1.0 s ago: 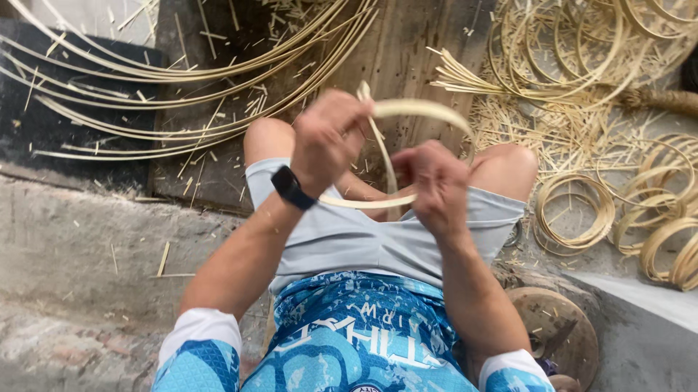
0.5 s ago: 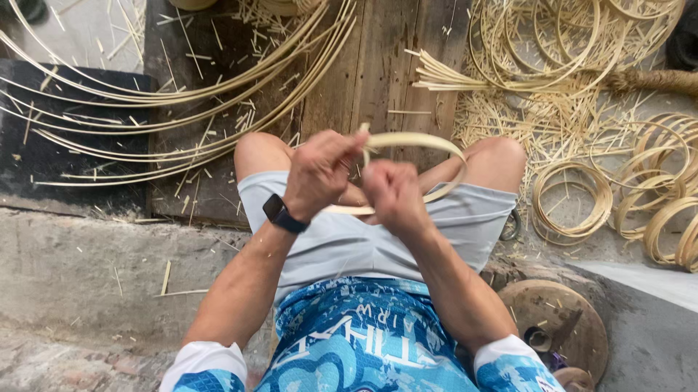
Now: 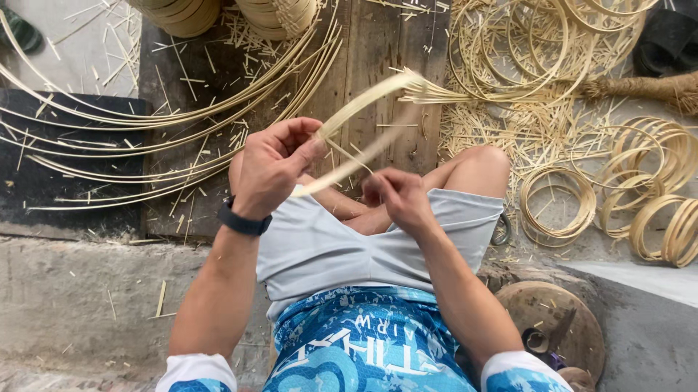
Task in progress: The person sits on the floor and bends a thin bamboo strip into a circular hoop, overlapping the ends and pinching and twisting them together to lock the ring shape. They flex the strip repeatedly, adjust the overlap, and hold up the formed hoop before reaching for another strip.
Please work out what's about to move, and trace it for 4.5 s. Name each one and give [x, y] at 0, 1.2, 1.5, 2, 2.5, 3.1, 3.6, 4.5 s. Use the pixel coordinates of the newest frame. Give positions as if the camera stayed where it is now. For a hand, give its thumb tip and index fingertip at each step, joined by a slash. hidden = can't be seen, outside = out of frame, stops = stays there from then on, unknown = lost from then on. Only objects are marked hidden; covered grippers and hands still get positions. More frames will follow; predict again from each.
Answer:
bamboo hoop: [354, 136] [386, 209] [388, 211] [352, 133] [362, 181] hidden hidden hidden
thin bamboo binding sliver: [350, 157] [367, 171] stops
long curved bamboo strip: hidden hidden hidden hidden hidden [224, 149] [234, 137] [226, 138]
left hand: [323, 145]/[324, 129] [315, 115]/[331, 176] [308, 116]/[322, 177] [250, 106]/[267, 129] [278, 129]/[286, 154] [239, 136]/[222, 118] [232, 136]/[226, 127] [241, 140]/[221, 131]
right hand: [370, 177]/[364, 189] [328, 170]/[363, 154] [323, 172]/[365, 155] [452, 102]/[420, 112] [440, 107]/[432, 136] [523, 130]/[511, 128] [493, 156]/[487, 154] [424, 164]/[412, 164]

